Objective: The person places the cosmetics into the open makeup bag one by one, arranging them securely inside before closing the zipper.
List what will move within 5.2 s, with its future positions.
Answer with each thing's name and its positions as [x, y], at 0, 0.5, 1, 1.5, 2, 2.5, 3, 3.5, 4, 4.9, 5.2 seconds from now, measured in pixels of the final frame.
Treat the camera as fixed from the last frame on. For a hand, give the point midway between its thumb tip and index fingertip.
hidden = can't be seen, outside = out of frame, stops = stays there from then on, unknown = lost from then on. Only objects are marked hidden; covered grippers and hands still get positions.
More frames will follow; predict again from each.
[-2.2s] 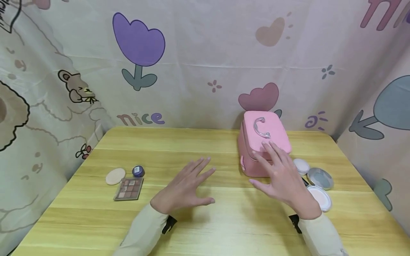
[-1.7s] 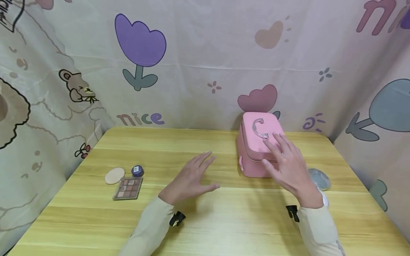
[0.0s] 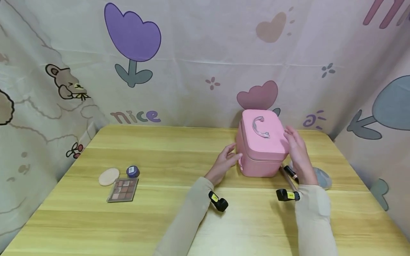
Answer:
pink makeup bag: [263, 143] [263, 142] [262, 143] [259, 144] [250, 147] [239, 150] [225, 152] [208, 156] [203, 155] stops
left hand: [235, 149] [240, 147] [239, 146] [236, 144] [227, 147] [214, 151] [201, 154] [184, 161] [178, 159] [179, 164] [178, 163]
right hand: [287, 128] [283, 133] [282, 135] [276, 137] [267, 140] [254, 143] [239, 145] [223, 146] [219, 146] [184, 165] [184, 165]

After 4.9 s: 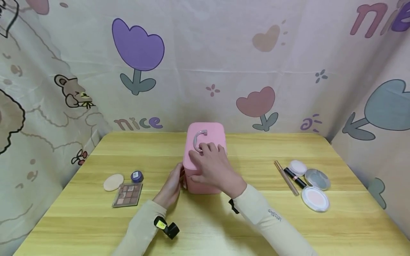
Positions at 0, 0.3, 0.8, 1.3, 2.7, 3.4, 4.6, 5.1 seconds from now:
pink makeup bag: [206, 156] [206, 157] [206, 156] [210, 159] [216, 159] stops
left hand: [182, 166] [182, 166] [178, 161] [181, 161] [181, 161] [182, 161] [166, 172] [140, 174]
right hand: [188, 167] [188, 167] [191, 157] [222, 141] [261, 148] stops

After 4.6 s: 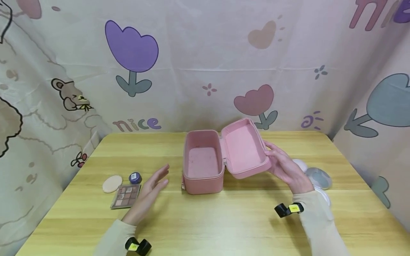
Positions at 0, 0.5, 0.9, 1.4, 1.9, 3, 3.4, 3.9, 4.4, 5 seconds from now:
eyeshadow palette: [126, 196] [126, 196] [126, 196] [126, 196] [128, 195] [132, 192] [130, 190] [125, 184] [133, 175] [144, 168]
left hand: [162, 174] [137, 176] [118, 184] [114, 188] [124, 193] [129, 193] [127, 191] [120, 187] [119, 177] [131, 171]

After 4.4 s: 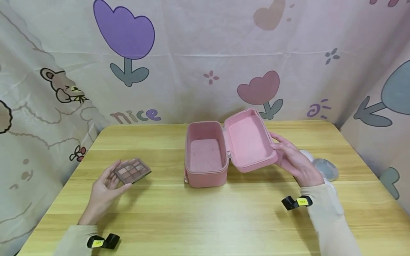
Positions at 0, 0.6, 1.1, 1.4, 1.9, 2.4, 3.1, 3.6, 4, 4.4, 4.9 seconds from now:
eyeshadow palette: [133, 172] [144, 165] [156, 160] [169, 156] [190, 156] [199, 154] [211, 154] [214, 154] [215, 153] [213, 155] [213, 157]
left hand: [118, 173] [131, 167] [143, 163] [155, 160] [178, 158] [186, 155] [200, 153] [204, 151] [204, 150] [203, 151] [203, 154]

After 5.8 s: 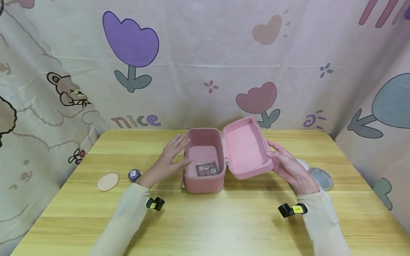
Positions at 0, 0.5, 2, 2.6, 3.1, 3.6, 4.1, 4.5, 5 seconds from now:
round beige makeup puff: [108, 182] [108, 182] [108, 182] [108, 182] [109, 181] [111, 182] [110, 180] [111, 170] [119, 163]
left hand: [185, 150] [171, 152] [113, 159] [104, 167] [108, 178] [108, 181] [107, 179] [106, 168] [115, 162]

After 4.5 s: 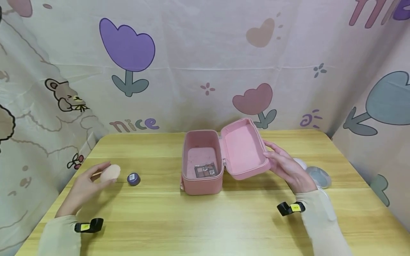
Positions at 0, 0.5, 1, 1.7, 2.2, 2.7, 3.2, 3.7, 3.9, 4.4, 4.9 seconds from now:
round beige makeup puff: [110, 174] [118, 166] [134, 163] [150, 169] [165, 171] [183, 165] [192, 161] [199, 160] [203, 161] [209, 160] hidden
left hand: [105, 172] [114, 166] [131, 164] [147, 172] [162, 172] [180, 165] [189, 163] [197, 162] [201, 162] [208, 161] [210, 160]

